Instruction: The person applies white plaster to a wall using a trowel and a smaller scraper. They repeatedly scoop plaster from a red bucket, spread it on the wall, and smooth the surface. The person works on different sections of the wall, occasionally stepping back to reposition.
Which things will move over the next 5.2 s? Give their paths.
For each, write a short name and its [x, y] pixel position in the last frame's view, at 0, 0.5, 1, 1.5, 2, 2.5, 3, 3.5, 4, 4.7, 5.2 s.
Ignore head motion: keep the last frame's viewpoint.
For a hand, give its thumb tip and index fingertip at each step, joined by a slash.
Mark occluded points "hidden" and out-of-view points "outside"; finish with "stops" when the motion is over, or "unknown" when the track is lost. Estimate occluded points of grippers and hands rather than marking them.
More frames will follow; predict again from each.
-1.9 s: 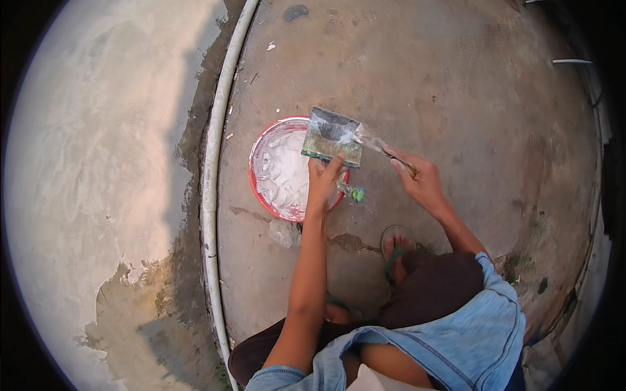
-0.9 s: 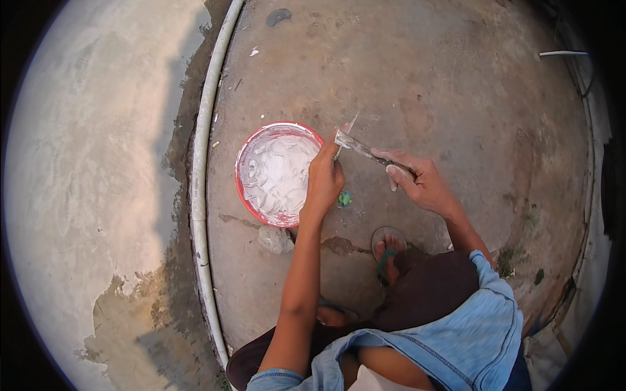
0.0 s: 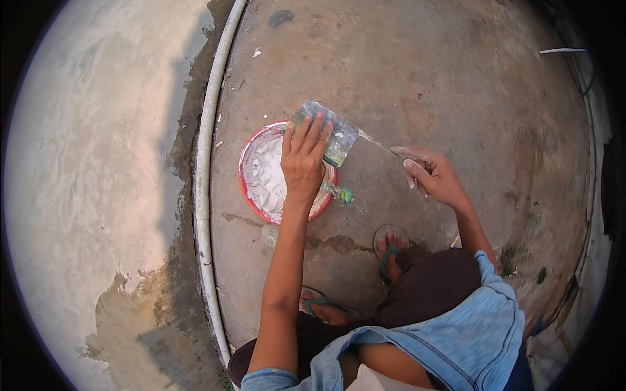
wide rectangular metal scraper: [326, 133] [356, 137] [349, 146] [339, 150] [336, 149] [339, 155] [324, 152] [318, 149] [323, 153] [324, 153] [328, 154]
narrow putty knife with wooden handle: [390, 151] [398, 139] [397, 134] [388, 131] [377, 156] [379, 146] [376, 149] [371, 164] [371, 162] [365, 166] [368, 159]
left hand: [313, 145]/[330, 121] [345, 154]/[364, 126] [346, 147]/[346, 144] [342, 150]/[344, 155] [338, 152]/[338, 155] [339, 156]/[337, 155] [323, 153]/[326, 152] [319, 154]/[321, 154] [322, 155]/[325, 155] [330, 157]/[325, 155] [330, 159]/[318, 157]
right hand: [405, 162]/[394, 149] [386, 153]/[391, 160] [396, 151]/[394, 145] [396, 150]/[389, 134] [388, 168]/[380, 155] [389, 161]/[381, 148] [386, 167]/[376, 152] [380, 178]/[371, 164] stops

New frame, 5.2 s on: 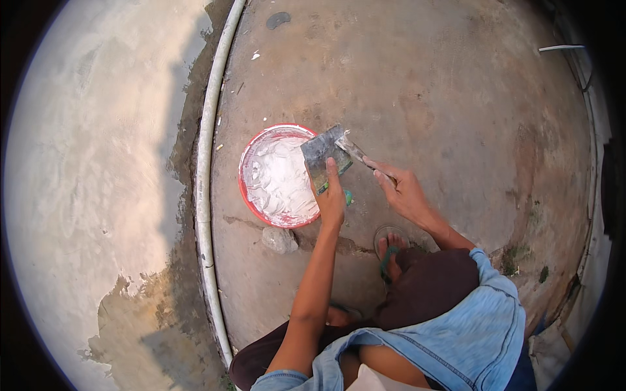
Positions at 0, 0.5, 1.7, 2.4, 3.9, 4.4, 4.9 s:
wide rectangular metal scraper: [327, 156] [332, 159] [340, 151] [374, 142] [377, 132] [335, 122] [346, 131]
narrow putty knife with wooden handle: [367, 160] [370, 146] [375, 146] [407, 118] [421, 133] [396, 146] [381, 142]
left hand: [328, 161]/[317, 160] [330, 161]/[328, 159] [349, 158]/[344, 147] [336, 149]/[325, 131] [366, 139]/[369, 130] [345, 138]/[335, 125] [356, 150]/[349, 142]
right hand: [376, 177]/[367, 164] [379, 165]/[370, 151] [386, 160]/[376, 144] [398, 139]/[401, 138] [417, 143]/[416, 134] [408, 158]/[403, 146] [394, 155]/[388, 144]

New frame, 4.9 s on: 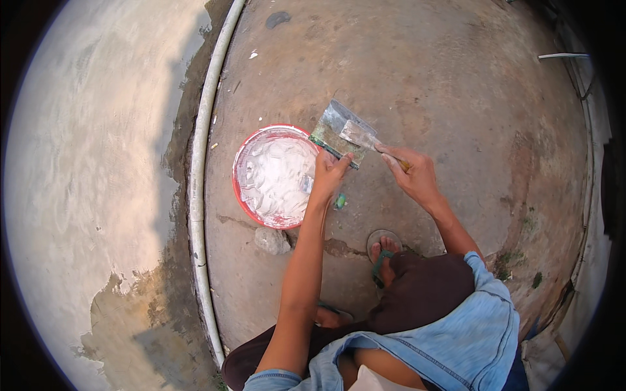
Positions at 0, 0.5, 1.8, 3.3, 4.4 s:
wide rectangular metal scraper: [342, 134] [329, 129] [345, 139] [359, 129] [359, 141]
narrow putty knife with wooden handle: [377, 146] [381, 147] [408, 123] [381, 128] [413, 120]
left hand: [351, 154]/[344, 144] [342, 148]/[337, 139] [338, 152]/[335, 132] [352, 121]/[356, 129] [356, 134]/[342, 117]
right hand: [390, 159]/[384, 148] [391, 159]/[385, 148] [416, 126]/[410, 135] [396, 148]/[385, 127] [413, 122]/[413, 141]

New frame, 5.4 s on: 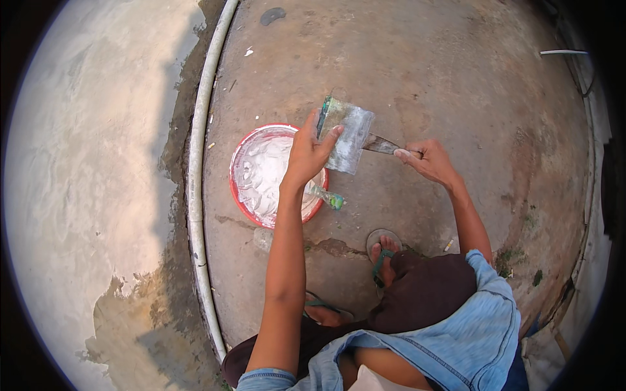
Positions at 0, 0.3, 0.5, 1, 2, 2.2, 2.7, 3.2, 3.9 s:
wide rectangular metal scraper: [345, 135] [343, 136] [343, 135] [326, 127] [321, 139] [306, 139] [359, 153] [341, 137] [331, 152]
narrow putty knife with wooden handle: [395, 150] [397, 144] [395, 147] [382, 170] [411, 112] [367, 163] [380, 141] [400, 132] [386, 143]
left hand: [341, 126]/[330, 114] [340, 128]/[327, 116] [340, 129]/[327, 116] [323, 124]/[308, 121] [318, 141]/[332, 135] [311, 143]/[325, 129] [344, 137]/[358, 134] [344, 150]/[328, 135] [312, 157]/[323, 145]
right hand: [398, 148]/[411, 158] [398, 148]/[411, 158] [398, 149]/[412, 160] [387, 169]/[386, 188] [405, 131]/[398, 122] [378, 179]/[367, 148] [385, 149]/[380, 118] [408, 143]/[408, 128] [389, 143]/[393, 126]

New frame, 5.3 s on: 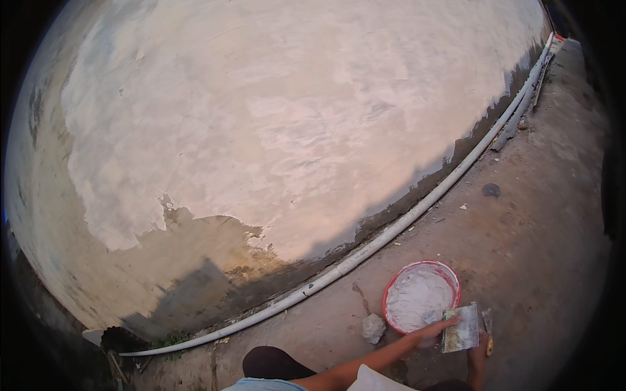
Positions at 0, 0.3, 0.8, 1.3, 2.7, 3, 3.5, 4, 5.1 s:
wide rectangular metal scraper: [461, 327] [453, 320] [462, 313] [460, 310] [500, 300] [501, 309] [474, 287] [416, 299] [376, 329]
putty knife with green handle: [435, 325] [435, 325] [435, 325] [435, 325] [435, 325] [435, 325] [435, 325] [435, 325] [457, 295]
left hand: [458, 317]/[465, 322] [451, 310]/[458, 316] [460, 302]/[467, 310] [458, 298]/[466, 305] [399, 289]/[397, 288] [367, 290]/[362, 285] [378, 310]/[376, 315] [416, 316]/[420, 308] [376, 312]/[381, 321]
right hand: [468, 333]/[466, 330] [461, 340]/[464, 336] [464, 337]/[469, 328] [463, 334]/[469, 329] [498, 310]/[501, 310] [506, 311]/[506, 309] [482, 287]/[481, 282] [431, 316]/[433, 306] [462, 299]/[463, 292]

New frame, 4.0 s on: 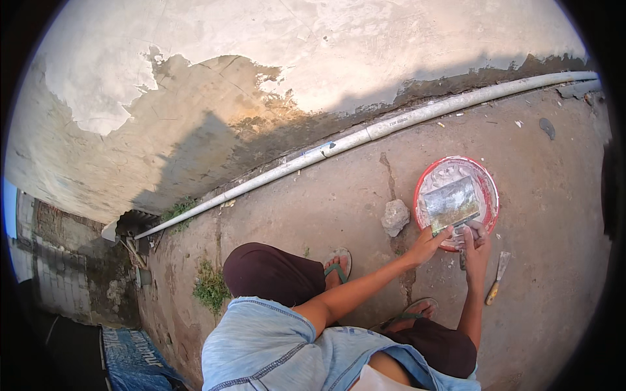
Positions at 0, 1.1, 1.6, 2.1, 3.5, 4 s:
wide rectangular metal scraper: [451, 204] [399, 225] [430, 222] [422, 194] [284, 242] [259, 202]
putty knife with green handle: [462, 249] [492, 221] [480, 240] [473, 225] [213, 74] [267, 123]
red bucket of white plaster: [456, 203] [456, 203] [472, 202] [461, 199] [315, 211] [315, 211]
left hand: [447, 227]/[451, 217] [403, 203]/[407, 217] [436, 198]/[440, 209] [425, 170]/[431, 182] [288, 231]/[292, 231] [253, 194]/[256, 194]
right hand: [461, 233]/[465, 221] [494, 229]/[498, 221] [485, 245]/[484, 242] [492, 237]/[488, 230] [235, 92]/[220, 82] [281, 140]/[273, 127]

